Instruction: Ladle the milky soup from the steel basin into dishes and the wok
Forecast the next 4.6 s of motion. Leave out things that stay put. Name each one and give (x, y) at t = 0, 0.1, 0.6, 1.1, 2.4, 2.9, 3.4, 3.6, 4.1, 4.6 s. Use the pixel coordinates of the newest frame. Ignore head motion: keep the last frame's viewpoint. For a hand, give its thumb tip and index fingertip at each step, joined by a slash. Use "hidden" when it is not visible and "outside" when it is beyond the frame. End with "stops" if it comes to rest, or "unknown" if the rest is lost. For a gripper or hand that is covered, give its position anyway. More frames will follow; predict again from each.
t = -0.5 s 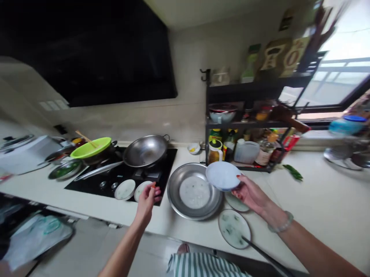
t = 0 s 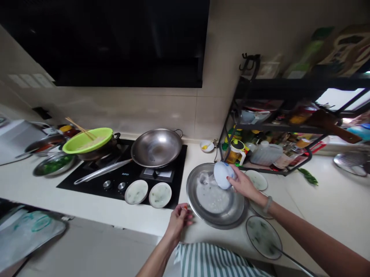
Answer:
pale blue bowl: (223, 175) (226, 173) (304, 189) (316, 207) (299, 199) stops
steel basin: (217, 195) (217, 195) (216, 195) (213, 194) (207, 187) (205, 198) (206, 201) (208, 200) (209, 199) (210, 198)
long steel ladle: (296, 262) (296, 262) (296, 262) (296, 262) (296, 262) (309, 262) (325, 271) (327, 271) (310, 257) (252, 219)
left hand: (188, 205)/(187, 205) (192, 206)/(191, 206) (200, 210)/(197, 212) (196, 208)/(193, 205) (194, 207)/(191, 201) (191, 217)/(188, 211) (192, 223)/(190, 216) (193, 222)/(191, 217) (196, 221)/(193, 212) (198, 217)/(195, 207)
right hand: (228, 177)/(228, 165) (231, 182)/(228, 166) (311, 198)/(311, 192) (316, 217)/(321, 213) outside/(311, 268) (317, 263)/(307, 256) outside/(336, 272) outside/(338, 273) (327, 263)/(316, 257) (259, 231)/(252, 224)

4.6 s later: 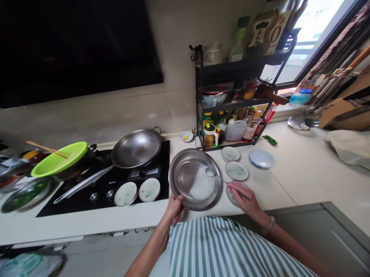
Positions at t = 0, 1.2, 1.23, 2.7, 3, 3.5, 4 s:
long steel ladle: (228, 184) (229, 185) (229, 185) (255, 190) (272, 200) (276, 210) (267, 199)
right hand: (232, 190)/(227, 187) (234, 187)/(232, 186) (235, 187)/(233, 185) (265, 191)/(263, 191) (284, 201)/(281, 200) (285, 219)/(279, 213) (275, 204)/(272, 201)

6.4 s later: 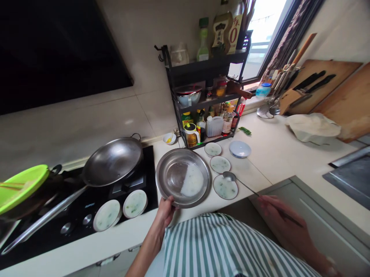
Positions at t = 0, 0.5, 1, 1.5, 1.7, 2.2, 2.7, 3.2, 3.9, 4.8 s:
long steel ladle: (259, 196) (235, 190) (217, 186) (222, 184) (222, 184) (225, 186) (239, 191) (258, 198) hidden (220, 183)

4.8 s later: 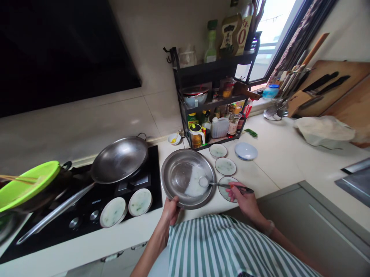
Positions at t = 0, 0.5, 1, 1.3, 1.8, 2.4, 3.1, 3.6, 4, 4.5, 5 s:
long steel ladle: (225, 185) (230, 187) (261, 194) (262, 201) (257, 196) (213, 189) (206, 191) stops
larger dark-rimmed soup bowl: (230, 189) (230, 189) (230, 189) (230, 189) (230, 189) (230, 189) (230, 189) (234, 189) (258, 183) (275, 168) (273, 159)
right hand: (231, 185)/(230, 184) (237, 185)/(236, 185) (267, 196)/(265, 194) (268, 211)/(263, 204) (264, 202)/(260, 198) (216, 195)/(214, 190) (244, 202)/(246, 196) (240, 198)/(239, 189) (263, 193)/(263, 186) (275, 177)/(278, 172) (275, 164)/(277, 160)

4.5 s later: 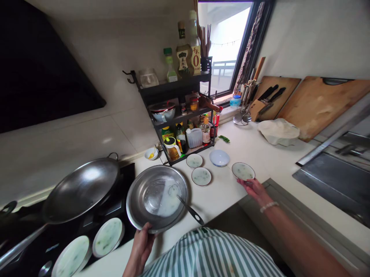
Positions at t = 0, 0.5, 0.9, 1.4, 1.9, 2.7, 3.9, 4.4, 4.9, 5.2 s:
pale blue bowl: (220, 158) (220, 158) (220, 158) (220, 158) (220, 158) hidden (195, 181) stops
steel basin: (158, 199) (158, 199) (157, 200) (151, 207) (150, 209) (149, 206) (153, 201) (153, 200) (155, 198) (155, 197)
long steel ladle: (186, 205) (186, 205) (186, 205) (186, 205) (186, 205) (186, 205) hidden (182, 207) (183, 193) (187, 194)
larger dark-rimmed soup bowl: (243, 172) (242, 162) stops
small dark-rimmed soup bowl: (201, 176) (201, 176) (201, 176) (199, 177) (183, 173) (177, 166) stops
left hand: (153, 224)/(149, 222) (154, 224)/(150, 222) (152, 226)/(148, 225) (145, 236)/(142, 232) (144, 240)/(140, 236) (144, 233)/(140, 232) (146, 228)/(141, 226) (147, 228)/(142, 224) (148, 226)/(144, 221) (148, 226)/(143, 221)
right hand: (245, 180)/(247, 174) (243, 167)/(245, 163) (224, 181)/(226, 177) (206, 183)/(208, 181) (187, 178)/(189, 176) unknown

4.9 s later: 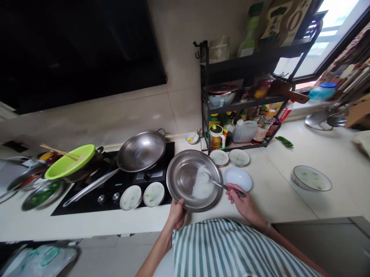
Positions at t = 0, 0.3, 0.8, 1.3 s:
long steel ladle: (223, 186) (229, 189) (234, 186) (239, 188)
right hand: (230, 189)/(226, 186) (236, 200)/(231, 193) (245, 189)/(239, 186) (252, 189)/(247, 187)

